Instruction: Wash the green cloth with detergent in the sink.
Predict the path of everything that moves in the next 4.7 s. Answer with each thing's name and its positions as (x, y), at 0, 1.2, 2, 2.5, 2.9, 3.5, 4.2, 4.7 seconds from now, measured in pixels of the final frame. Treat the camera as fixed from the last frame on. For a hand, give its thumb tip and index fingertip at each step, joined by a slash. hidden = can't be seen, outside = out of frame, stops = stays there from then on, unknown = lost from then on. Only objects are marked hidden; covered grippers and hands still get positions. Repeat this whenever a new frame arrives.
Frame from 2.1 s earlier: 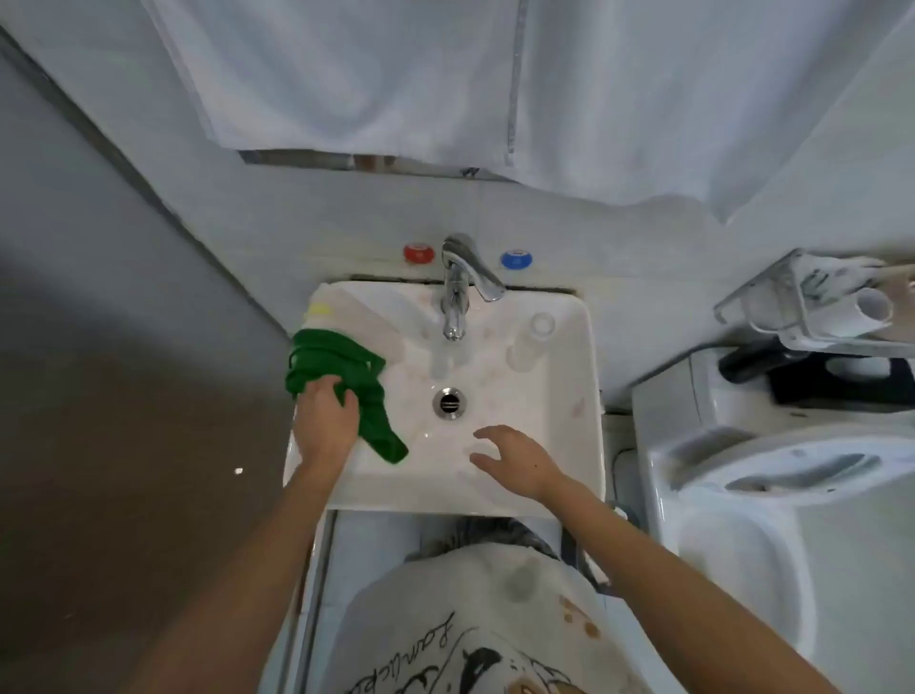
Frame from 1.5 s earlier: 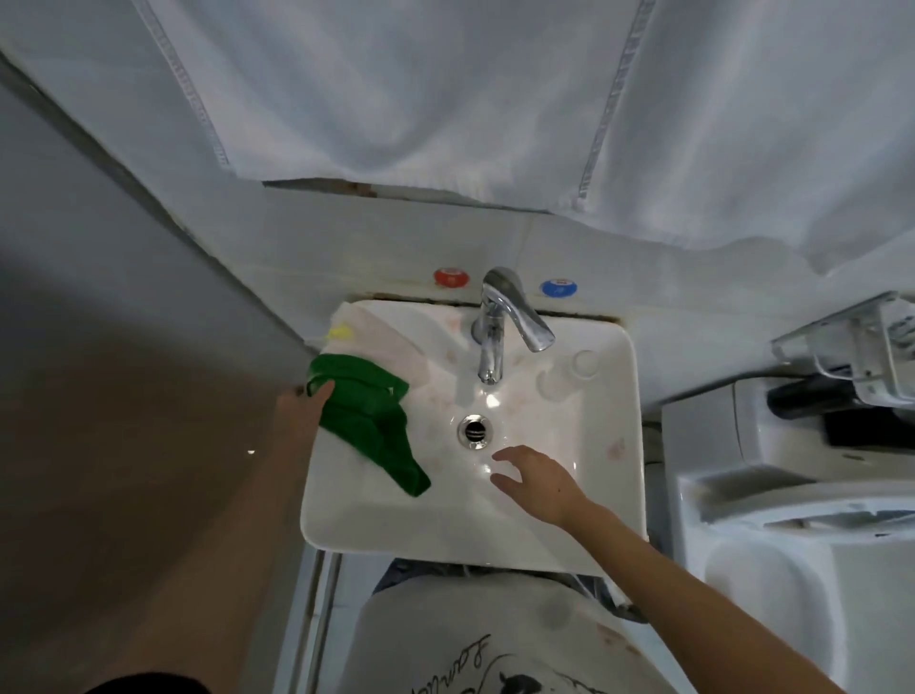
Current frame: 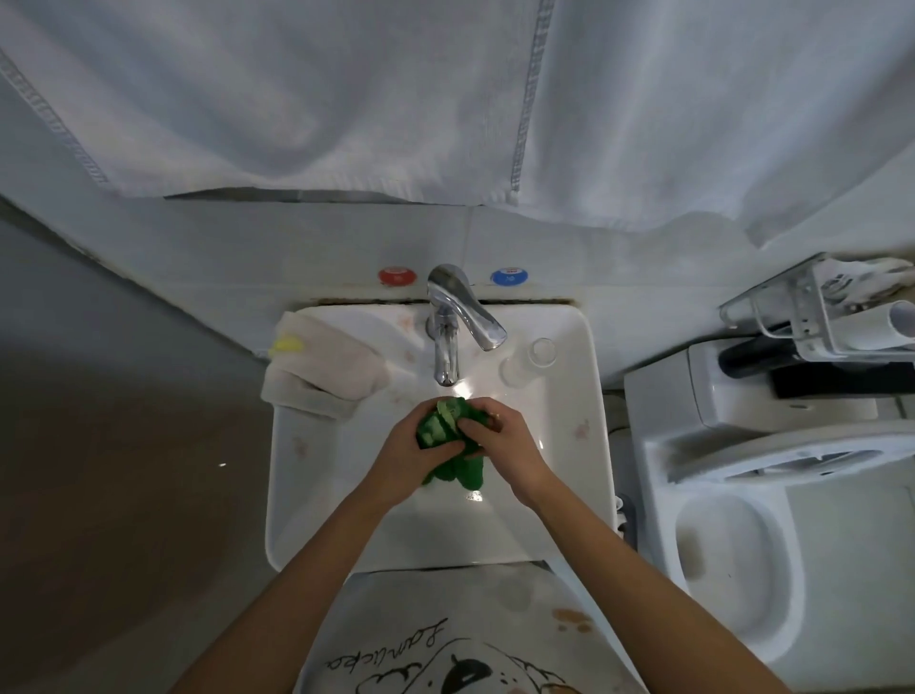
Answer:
small clear detergent bottle: (529, 362) (529, 362) (529, 362) (555, 365) (509, 407) (487, 412) (485, 416) (504, 383)
left hand: (460, 441)/(457, 404) (458, 409)/(447, 385) (456, 438)/(447, 407) (454, 435)/(448, 397) (461, 429)/(458, 380) (460, 432)/(456, 384) (462, 436)/(458, 394) (449, 434)/(446, 398)
right hand: (460, 420)/(453, 411) (487, 321)/(488, 302) (509, 364)/(546, 337) (530, 368)/(538, 351) (491, 425)/(496, 390) (466, 429)/(465, 376) (460, 431)/(462, 380) (482, 402)/(497, 365)

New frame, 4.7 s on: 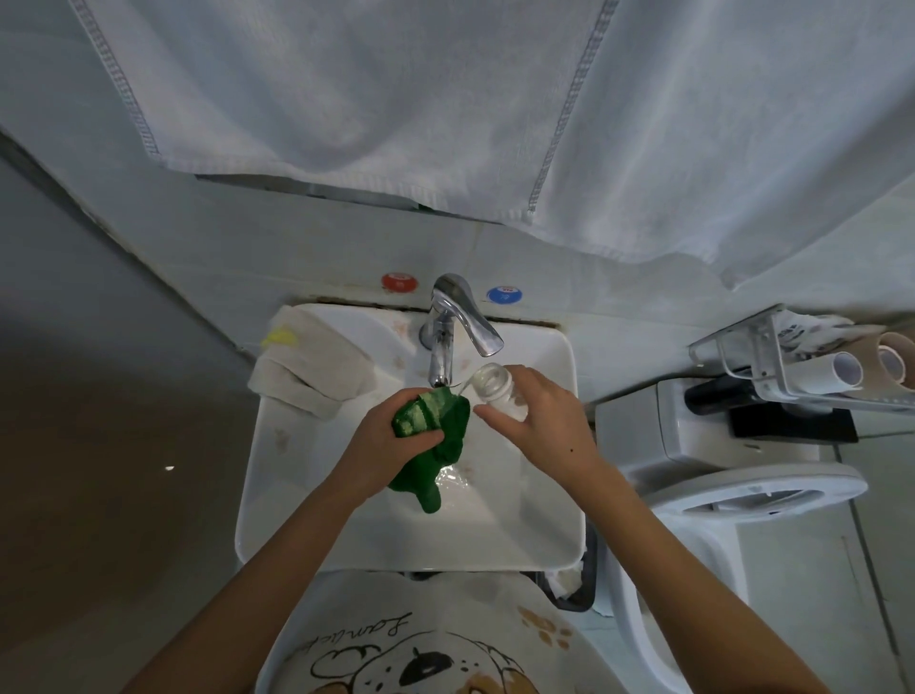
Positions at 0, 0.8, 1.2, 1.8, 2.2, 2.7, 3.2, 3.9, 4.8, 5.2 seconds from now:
green cloth: (433, 439) (437, 437) (437, 436) (441, 435) (433, 433) (439, 428) (446, 483) (432, 450) (412, 457) (431, 473)
small clear detergent bottle: (497, 388) (531, 372) (527, 378) stops
left hand: (439, 433)/(440, 398) (444, 436)/(437, 400) (447, 435)/(434, 398) (426, 437)/(446, 386) (420, 422)/(407, 404) (411, 374)/(422, 393) (437, 385)/(449, 416) (422, 357)/(436, 380) (404, 356)/(410, 390) (432, 366)/(442, 397)
right hand: (475, 404)/(490, 372) (513, 377)/(526, 362) (515, 392)/(557, 365) (445, 431)/(449, 415) (456, 415)/(458, 421) (453, 388)/(455, 401) (450, 378)/(439, 401) (442, 368)/(428, 395) (420, 366)/(412, 401) (448, 351)/(432, 375)

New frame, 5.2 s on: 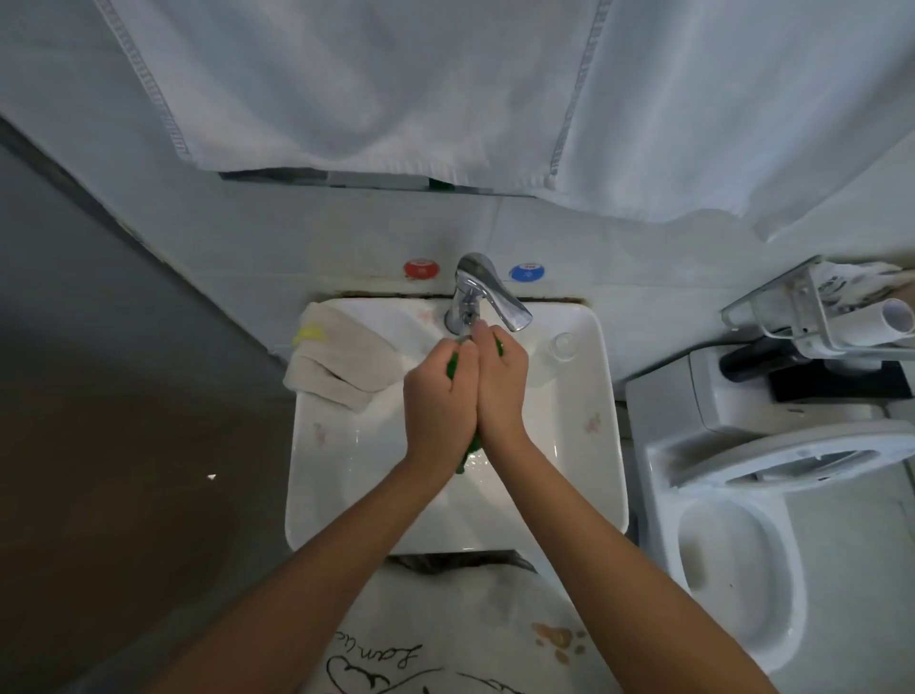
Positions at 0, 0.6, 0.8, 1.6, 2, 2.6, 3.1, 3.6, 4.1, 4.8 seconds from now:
green cloth: (470, 448) (507, 461) (491, 459) (435, 444) (447, 397) (468, 398) (479, 357) (460, 419) (453, 445) (465, 438)
left hand: (462, 342)/(475, 372) (478, 353)/(498, 383) (470, 351)/(486, 383) (427, 326)/(432, 362) (423, 361)/(395, 361) (432, 389)/(429, 362) (471, 354)/(474, 394) (437, 327)/(445, 363) (437, 327)/(445, 365) (447, 325)/(461, 361)
right hand: (476, 328)/(463, 351) (486, 348)/(483, 370) (480, 356)/(477, 377) (435, 361)/(427, 393) (463, 433)/(468, 414) (492, 385)/(489, 385) (476, 346)/(482, 362) (460, 363)/(466, 380) (455, 360)/(461, 379) (465, 360)/(466, 375)

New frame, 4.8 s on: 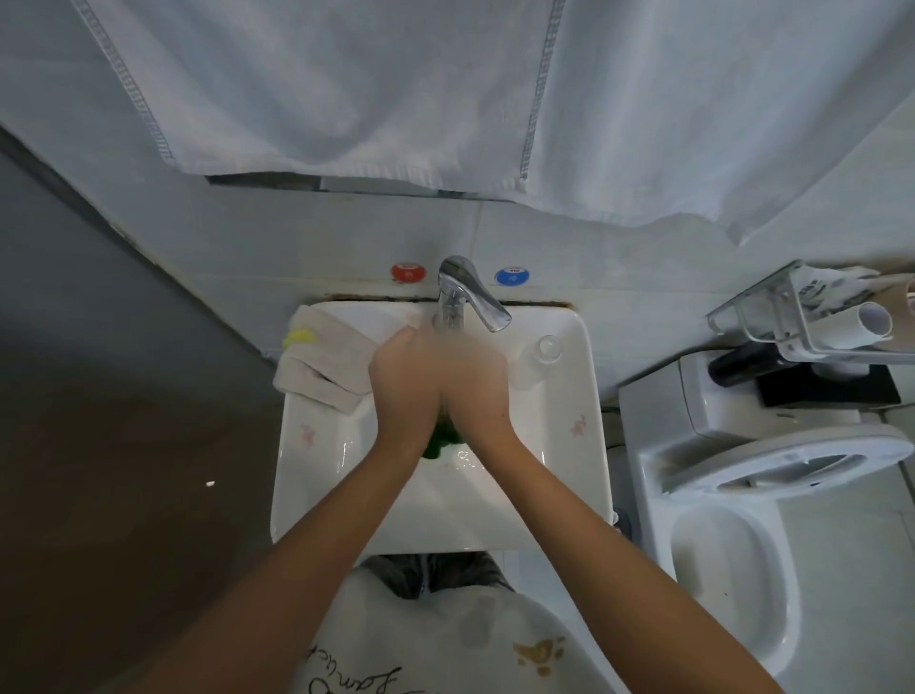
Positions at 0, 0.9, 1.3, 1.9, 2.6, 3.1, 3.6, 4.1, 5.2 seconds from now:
green cloth: (442, 435) (437, 383) (453, 383) (460, 366) (430, 357) (459, 422) (438, 408) (444, 397) (449, 363)
left hand: (426, 325)/(437, 360) (394, 382)/(380, 384) (429, 375)/(405, 386) (431, 346)/(434, 331) (440, 335)/(449, 364) (443, 331)/(448, 358) (420, 309)/(429, 329) (435, 316)/(441, 336) (412, 332)/(406, 341)
right hand: (443, 359)/(443, 373) (478, 396)/(490, 385) (460, 376)/(481, 384) (470, 331)/(470, 333) (456, 328)/(453, 346) (459, 326)/(460, 347) (447, 326)/(444, 352) (453, 319)/(449, 345) (470, 372)/(475, 361)

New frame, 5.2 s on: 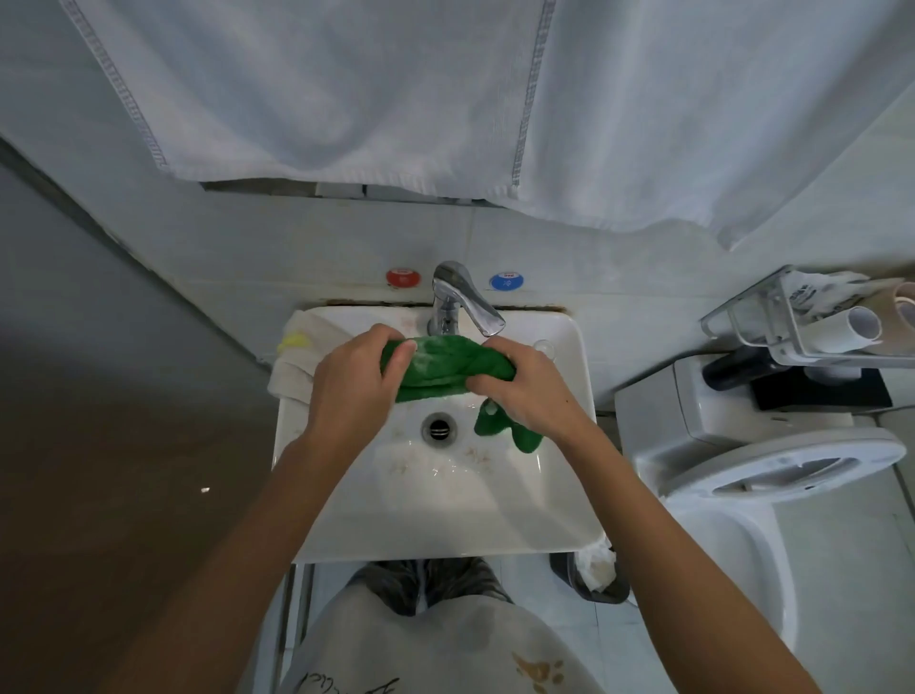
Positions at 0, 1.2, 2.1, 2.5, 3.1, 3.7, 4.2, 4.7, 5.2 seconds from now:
green cloth: (443, 368) (456, 430) (442, 420) (465, 433) (465, 430) (450, 420) (440, 401) (465, 420) (427, 402)
left hand: (407, 338)/(401, 346) (433, 331)/(441, 367) (414, 325)/(419, 357) (444, 337)/(456, 373) (442, 333)/(456, 367) (425, 331)/(432, 369) (421, 322)/(423, 358) (445, 343)/(454, 380) (403, 311)/(406, 351)
right hand: (464, 378)/(469, 366) (457, 336)/(451, 352) (441, 331)/(441, 348) (459, 318)/(452, 331) (464, 329)/(462, 348) (451, 332)/(449, 353) (447, 347)/(443, 369) (467, 323)/(459, 344) (433, 345)/(429, 365)

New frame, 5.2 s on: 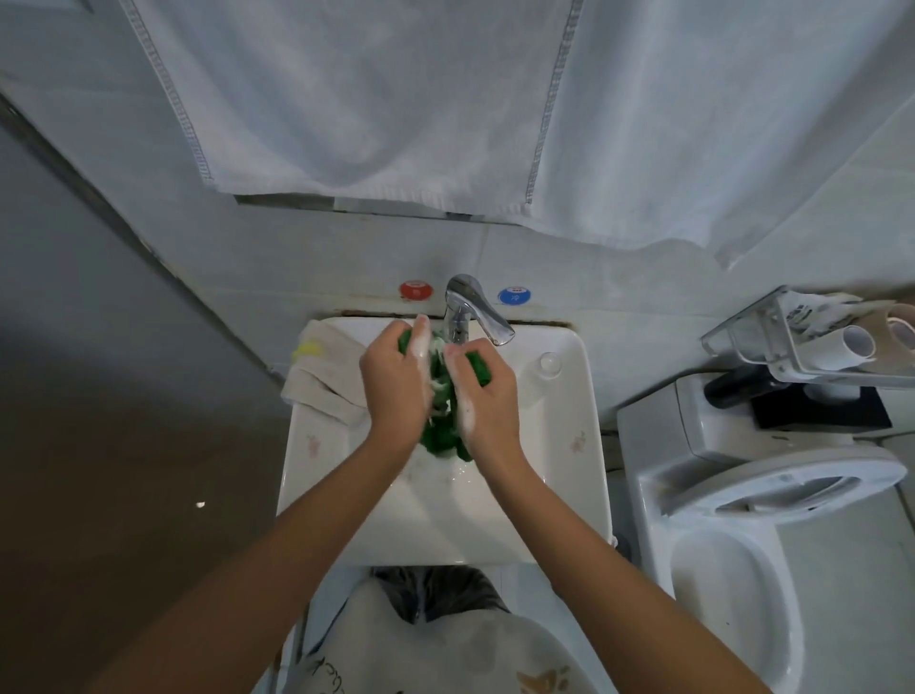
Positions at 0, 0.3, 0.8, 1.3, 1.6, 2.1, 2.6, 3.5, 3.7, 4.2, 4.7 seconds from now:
green cloth: (442, 403) (440, 374) (442, 380) (453, 384) (448, 393) (462, 396) (442, 426) (440, 392) (455, 440) (440, 402) (459, 386)
left hand: (421, 318)/(424, 354) (407, 306)/(402, 348) (414, 310)/(418, 340) (436, 384)/(420, 363) (428, 341)/(420, 359) (445, 330)/(452, 333) (431, 308)/(446, 337) (434, 287)/(446, 322) (459, 302)/(470, 332) (432, 284)/(444, 311) (454, 317)/(454, 326)
right hand: (448, 350)/(444, 368) (442, 373)/(445, 366) (470, 395)/(470, 398) (485, 401)/(486, 356) (485, 394)/(501, 394) (500, 320)/(471, 337) (456, 334)/(448, 355) (453, 338)/(442, 359) (466, 321)/(456, 334) (439, 318)/(422, 327) (447, 339)/(443, 335)

